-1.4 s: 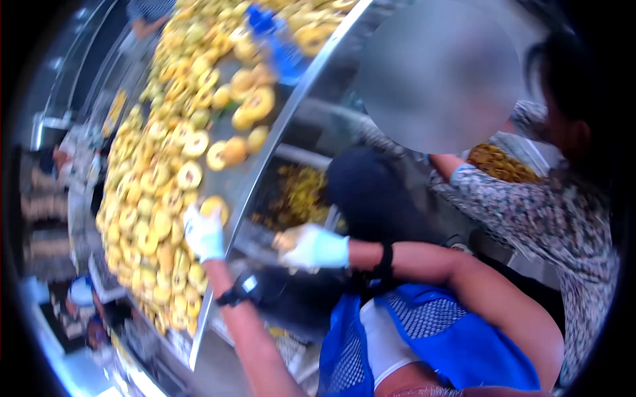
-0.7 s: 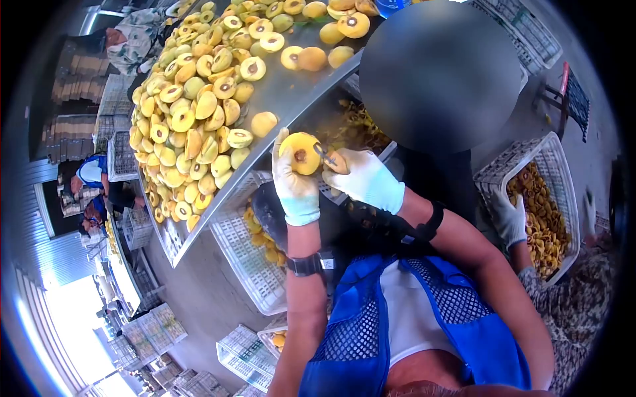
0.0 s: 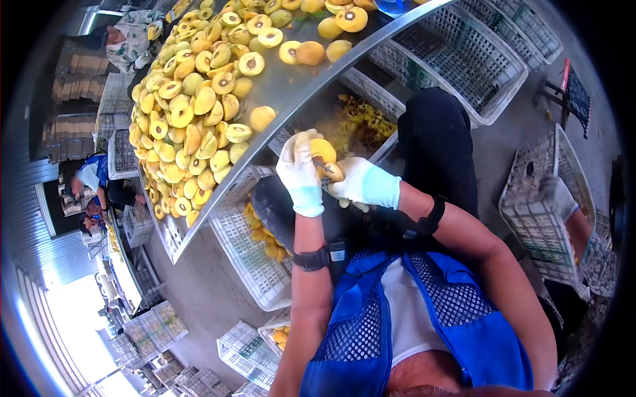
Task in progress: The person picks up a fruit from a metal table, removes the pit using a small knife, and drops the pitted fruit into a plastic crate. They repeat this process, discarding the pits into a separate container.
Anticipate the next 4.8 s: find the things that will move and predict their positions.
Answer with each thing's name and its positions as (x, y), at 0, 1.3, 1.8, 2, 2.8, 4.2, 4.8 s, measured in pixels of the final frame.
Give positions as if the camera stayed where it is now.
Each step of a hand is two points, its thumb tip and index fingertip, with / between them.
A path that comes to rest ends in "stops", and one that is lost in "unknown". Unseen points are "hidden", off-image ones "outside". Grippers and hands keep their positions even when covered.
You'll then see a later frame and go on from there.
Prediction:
small wooden-handled pitting knife: (330, 170) (331, 147) (325, 152) (328, 154) (330, 151) (330, 173) (334, 176)
yellow peach half: (261, 118) (262, 114) (294, 144) (305, 146) (307, 148) (317, 162) (327, 164)
left hand: (300, 134)/(310, 133) (268, 112)/(255, 104) (255, 135)/(282, 122) (267, 136)/(292, 123) (305, 149)/(289, 124) (296, 150)/(308, 145) (320, 138)/(331, 151)
right hand: (333, 188)/(338, 191) (323, 171)/(334, 173) (319, 171)/(322, 172) (321, 170)/(325, 169) (321, 166)/(328, 162) (338, 188)/(344, 185) (342, 192)/(348, 194)

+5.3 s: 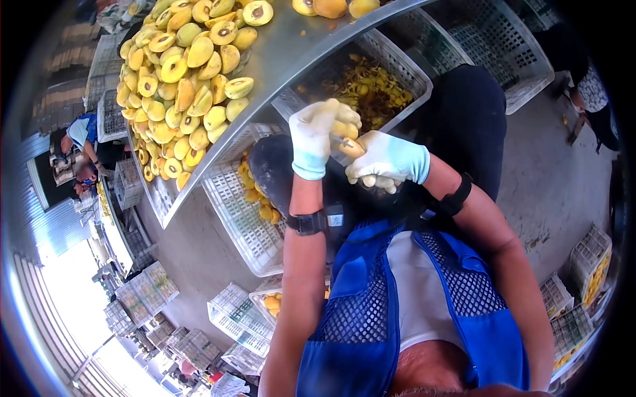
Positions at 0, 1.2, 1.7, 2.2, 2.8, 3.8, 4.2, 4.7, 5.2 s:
small wooden-handled pitting knife: (347, 146) (343, 121) (367, 91) (356, 100) (351, 114) (358, 126) (350, 131) (347, 134) (345, 123)
yellow peach half: (304, 5) (304, 5) (304, 5) (322, 81) (322, 98) (340, 108) (345, 113) (347, 115) hidden
left hand: (333, 99)/(347, 116) (257, 75)/(247, 66) (313, 10)/(302, 1) (326, 84)/(304, 65) (328, 102)/(298, 87) (358, 117)/(328, 83) (338, 94)/(342, 93) (324, 91)/(342, 96) (231, 124)/(221, 118)
right hand: (353, 176)/(361, 178) (337, 148)/(342, 150) (351, 109)/(358, 116) (346, 121)/(347, 127) (336, 126)/(343, 132) (348, 146)/(354, 152) (348, 160)/(357, 165) (345, 167)/(352, 174) (335, 150)/(346, 152)

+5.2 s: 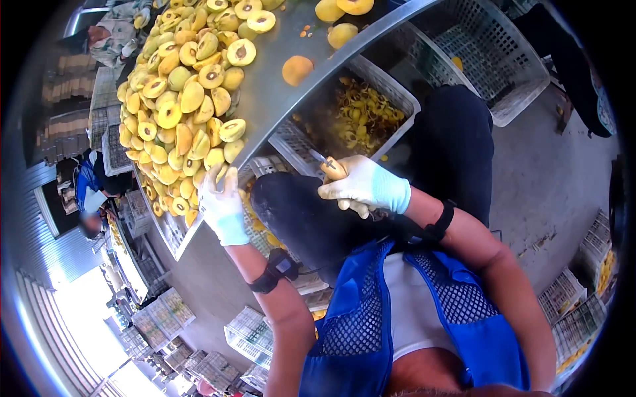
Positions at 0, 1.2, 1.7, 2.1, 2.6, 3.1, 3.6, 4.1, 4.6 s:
small wooden-handled pitting knife: (330, 166) (341, 145) (343, 154) (343, 158) (342, 161) (342, 160) (343, 165) (341, 171) (342, 176)
orange peach half: (297, 70) (319, 135) (316, 141) (316, 145) (314, 150) (314, 151) (315, 153) (319, 158) (322, 164)
left hand: (228, 170)/(218, 164) (293, 132)/(306, 107) (334, 142)/(305, 116) (334, 145)/(308, 121) (333, 149)/(303, 126) (332, 150)/(300, 126) (332, 152)/(309, 130) (326, 154)/(321, 134) (321, 154)/(327, 139)
right hand: (322, 194)/(334, 193) (330, 163)/(342, 160) (336, 172)/(343, 168) (339, 179)/(339, 175) (338, 180)/(339, 175) (336, 182)/(338, 174) (341, 180)/(342, 185) (344, 199)/(350, 201) (347, 204)/(355, 206)

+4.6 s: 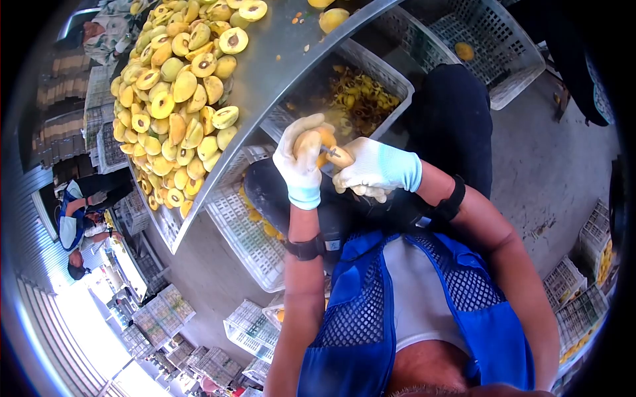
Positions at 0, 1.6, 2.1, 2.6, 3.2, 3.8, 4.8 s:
small wooden-handled pitting knife: (336, 155) (322, 167) (332, 132) (357, 104) (350, 109) (339, 124) (330, 155)
orange peach half: (315, 143) (288, 136) hidden hidden hidden hidden hidden
greenish-yellow peach half: (334, 20) (334, 20) (334, 20) (334, 16) (295, 74) (324, 105) (224, 167)
left hand: (313, 132)/(319, 119) (248, 131)/(280, 116) (254, 109)/(244, 100) (341, 17)/(328, 10) (251, 70)/(283, 50) (302, 91)/(317, 86) (208, 154)/(210, 148)
right hand: (342, 183)/(350, 186) (322, 195)/(329, 198) (319, 156)/(332, 163) (337, 120)/(345, 127) (335, 127)/(340, 130) (332, 141)/(341, 136) (328, 179)/(337, 179)

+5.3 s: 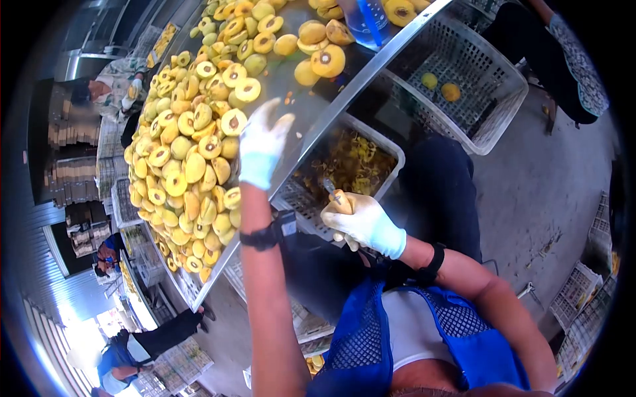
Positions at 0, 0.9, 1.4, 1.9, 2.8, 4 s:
small wooden-handled pitting knife: (337, 198) (356, 182) (343, 198) (339, 208) (339, 223) (329, 231)
large golden peach half: (328, 61) (310, 124) (322, 183) (313, 194) (317, 210) (252, 243)
left hand: (288, 119)/(274, 102) (311, 125)/(293, 112) (326, 190)/(298, 184) (317, 200)/(293, 192) (334, 218)/(299, 189) (245, 233)/(242, 226)
right hand: (327, 217)/(331, 220) (339, 196)/(341, 199) (335, 215)/(339, 214) (332, 224)/(336, 218) (338, 249)/(346, 251) (324, 257)/(335, 259)

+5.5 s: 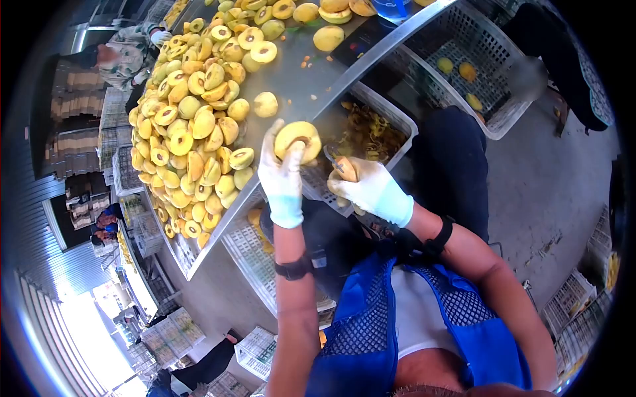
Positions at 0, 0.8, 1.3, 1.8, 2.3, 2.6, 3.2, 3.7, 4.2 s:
small wooden-handled pitting knife: (342, 166) (344, 174) (348, 185) (340, 199) (334, 203) (336, 189) (340, 165) (341, 171) (345, 187)
large pale yellow peach half: (297, 142) (326, 162) (323, 174) (329, 192) (324, 189) (246, 200) hidden hidden hidden
small pale yellow peach half: (265, 104) (265, 104) (265, 104) (265, 104) (265, 104) (265, 104) (268, 107) (320, 163) (322, 174)
left hand: (299, 141)/(279, 123) (328, 165)/(304, 145) (345, 176)/(315, 151) (324, 173)/(335, 163) (297, 170)/(326, 162) (252, 188)/(243, 180) (269, 105)/(262, 92) (300, 161)/(309, 137) (334, 171)/(320, 150)
right hand: (333, 183)/(340, 185) (334, 193)/(339, 197) (339, 206)/(347, 207) (343, 227)/(349, 228) (337, 233)/(343, 240) (329, 217)/(339, 222) (330, 187)/(338, 189) (332, 186)/(337, 188) (343, 199)/(346, 204)

